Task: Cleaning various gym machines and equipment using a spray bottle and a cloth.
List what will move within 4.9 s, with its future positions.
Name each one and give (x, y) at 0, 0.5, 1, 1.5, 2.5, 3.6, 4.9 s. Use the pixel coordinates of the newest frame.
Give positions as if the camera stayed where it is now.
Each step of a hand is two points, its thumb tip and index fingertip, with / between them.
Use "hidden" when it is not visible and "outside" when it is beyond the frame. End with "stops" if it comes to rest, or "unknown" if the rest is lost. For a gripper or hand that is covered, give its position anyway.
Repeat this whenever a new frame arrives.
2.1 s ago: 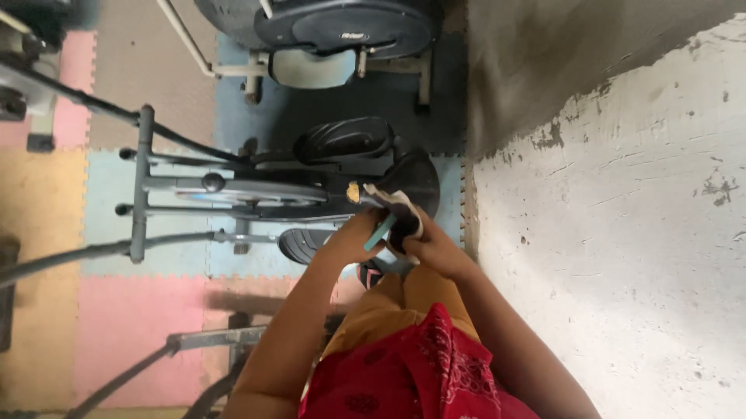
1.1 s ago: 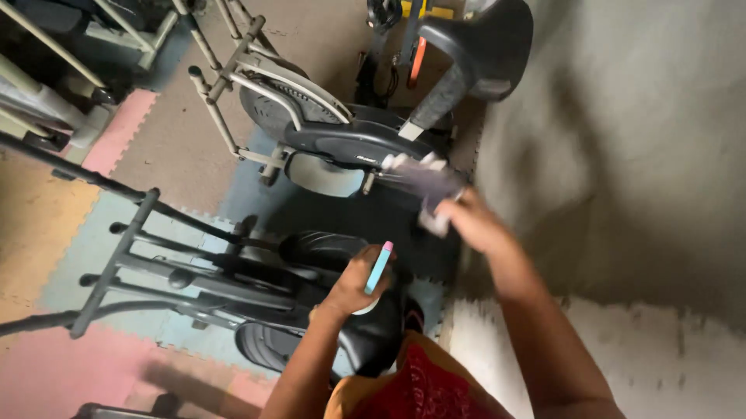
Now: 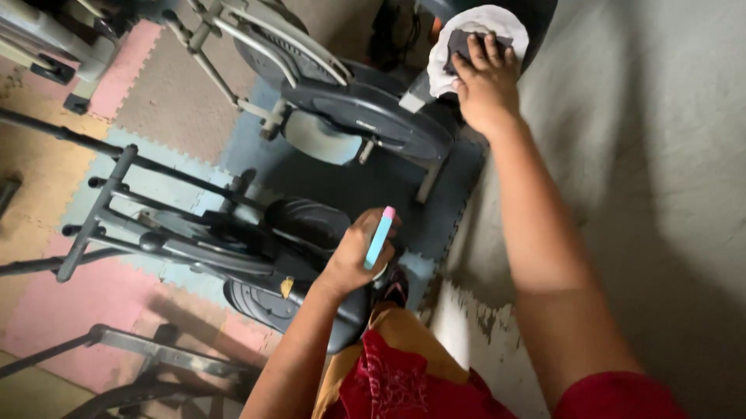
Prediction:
white spray bottle with blue and pink nozzle: (377, 247) (353, 277) (353, 255) (400, 120) (392, 35) outside (427, 24)
white and dark gray cloth: (476, 44) (483, 49) (490, 33) outside (463, 0) (462, 19) (474, 38)
left hand: (386, 249)/(393, 223) (365, 275)/(372, 248) (365, 255)/(372, 228) (420, 103)/(412, 84) (401, 23)/outside outside (438, 26)/outside
right hand: (459, 80)/(459, 54) (471, 74)/(478, 45) (461, 62)/(480, 27) outside (449, 29)/outside (441, 53)/outside (458, 54)/(461, 29)

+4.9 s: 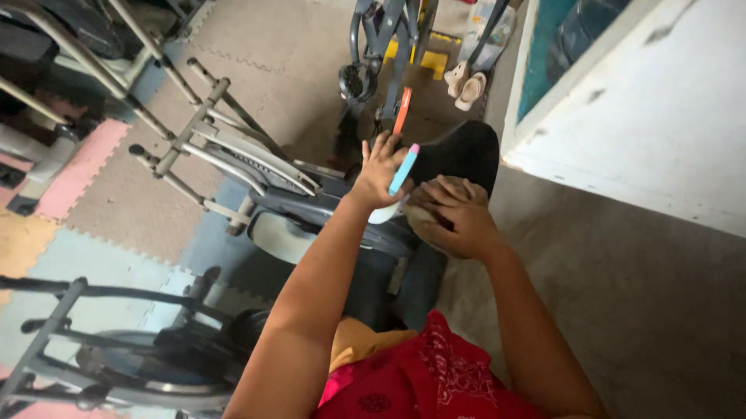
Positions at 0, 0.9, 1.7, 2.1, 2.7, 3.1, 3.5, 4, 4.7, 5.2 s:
white spray bottle with blue and pink nozzle: (396, 186) (342, 277) (294, 274) (287, 263) (269, 272) (280, 239) (276, 229) (276, 225) (278, 253) (261, 252)
white and dark gray cloth: (441, 207) (383, 159) (377, 238) (367, 245) (350, 202) (349, 202) (318, 173) (324, 175) (327, 201) (295, 201)
left hand: (407, 188)/(411, 151) (351, 267)/(343, 249) (318, 261)/(306, 250) (311, 251)/(300, 239) (289, 262)/(280, 251) (296, 233)/(287, 223) (292, 226)/(283, 214) (292, 219)/(285, 210) (295, 253)/(287, 236) (276, 243)/(267, 236)
right hand: (428, 222)/(428, 196) (363, 181)/(358, 146) (374, 227)/(374, 225) (365, 237)/(366, 237) (344, 209)/(356, 188) (337, 210)/(347, 190) (318, 175)/(321, 165) (323, 174)/(329, 169) (324, 215)/(311, 208) (299, 210)/(289, 206)

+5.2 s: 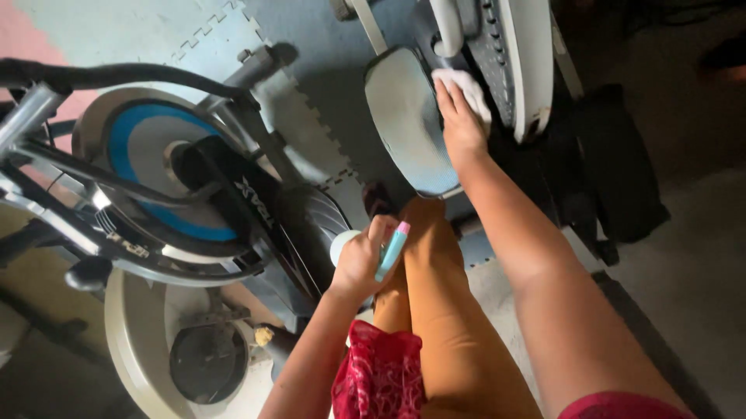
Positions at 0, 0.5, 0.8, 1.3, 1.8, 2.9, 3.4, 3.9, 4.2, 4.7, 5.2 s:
white spray bottle with blue and pink nozzle: (369, 251) (400, 267) (408, 268) (391, 270) (383, 261) (350, 279) (361, 277) (399, 250) (398, 217) (327, 158) (380, 177)
white and dark gray cloth: (464, 97) (519, 246) (533, 228) (415, 146) outside outside (426, 197) (487, 205) (551, 91) outside outside
left hand: (400, 249)/(394, 226) (423, 282)/(434, 247) (434, 281)/(441, 255) (419, 273)/(419, 244) (413, 259)/(409, 229) (383, 277)/(374, 245) (397, 264)/(387, 237) (444, 245)/(438, 204) (423, 216)/(424, 164) (356, 160)/(361, 110) (404, 183)/(418, 132)
right hand: (457, 119)/(449, 95) (499, 245)/(502, 235) (511, 247)/(528, 224) (429, 164)/(429, 141) outside outside (435, 176)/(423, 174) (508, 190)/(475, 172) (577, 68)/(560, 45) outside (542, 29)/outside

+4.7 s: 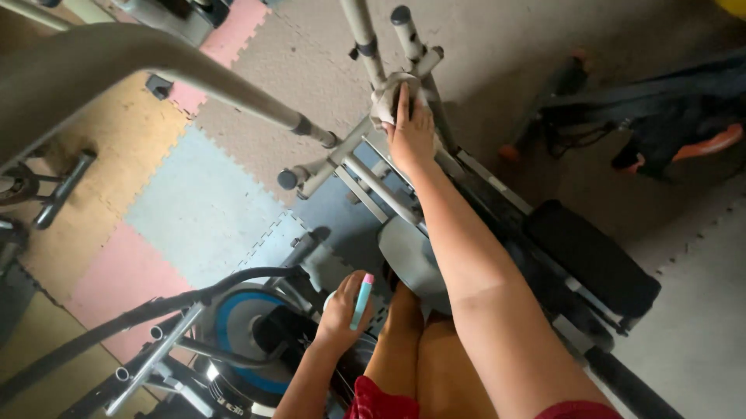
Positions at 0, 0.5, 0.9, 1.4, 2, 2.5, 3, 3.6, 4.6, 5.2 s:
white spray bottle with blue and pink nozzle: (354, 305) (384, 309) (369, 314) (363, 324) (259, 383) outside (275, 395) (311, 371) (189, 258) (169, 248)
white and dark gray cloth: (396, 102) (463, 175) (375, 156) (464, 245) outside (142, 16) (291, 141) (299, 295) (296, 148) (286, 154)
left hand: (371, 302)/(367, 275) (399, 309)/(398, 280) (390, 318)/(385, 284) (372, 310)/(372, 285) (265, 368)/(254, 343) (253, 410)/(239, 382) (282, 385)/(263, 364) (322, 351)/(302, 338) (210, 247)/(199, 223) (195, 243)/(183, 210)
right hand: (389, 124)/(409, 87) (468, 196)/(475, 177) (387, 177)/(380, 143) (467, 255)/(470, 232) unknown

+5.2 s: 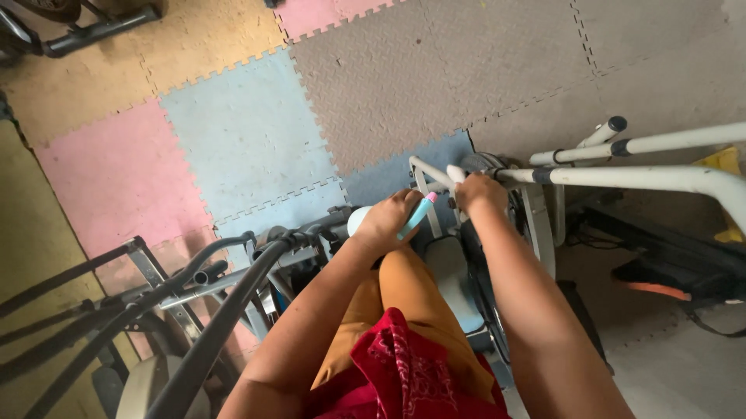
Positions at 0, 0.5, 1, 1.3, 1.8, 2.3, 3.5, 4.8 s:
white spray bottle with blue and pink nozzle: (389, 219) (413, 200) (424, 152) (436, 131) (488, 59) outside outside outside
white and dark gray cloth: (472, 175) (473, 189) (506, 143) (519, 117) (552, 98) outside outside outside
left hand: (417, 227)/(423, 197) (439, 214)/(452, 182) (456, 169)/(473, 143) (462, 154)/(489, 129) (486, 82)/(528, 70) outside outside outside
right hand: (459, 183)/(472, 186) (469, 185)/(483, 186) (524, 138)/(508, 136) (529, 126)/(510, 126) (535, 108)/(567, 117) outside outside outside

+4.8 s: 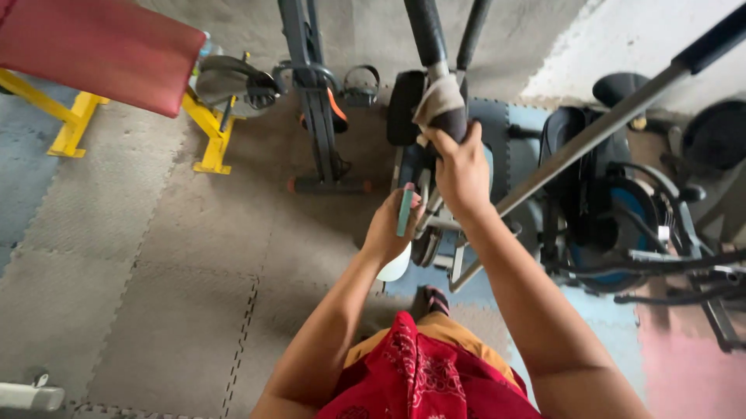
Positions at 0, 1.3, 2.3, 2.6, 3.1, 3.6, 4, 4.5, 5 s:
white spray bottle with blue and pink nozzle: (400, 233) (398, 282) (462, 211) (475, 182) (470, 193) (480, 189) (496, 178) (495, 182) (472, 195)
white and dark gray cloth: (442, 109) (429, 227) (511, 197) (640, 69) (543, 173) (610, 98) (672, 29) (514, 187) (509, 252)
left hand: (420, 206)/(415, 199) (405, 265)/(389, 258) (473, 186)/(479, 169) (490, 152)/(490, 131) (483, 162)/(488, 148) (484, 159)/(489, 139) (493, 156)/(496, 137) (492, 158)/(497, 145) (482, 173)/(493, 150)
right hand: (439, 160)/(427, 132) (437, 218)/(432, 211) (522, 206)/(506, 183) (628, 93)/(637, 63) (526, 186)/(534, 170) unknown

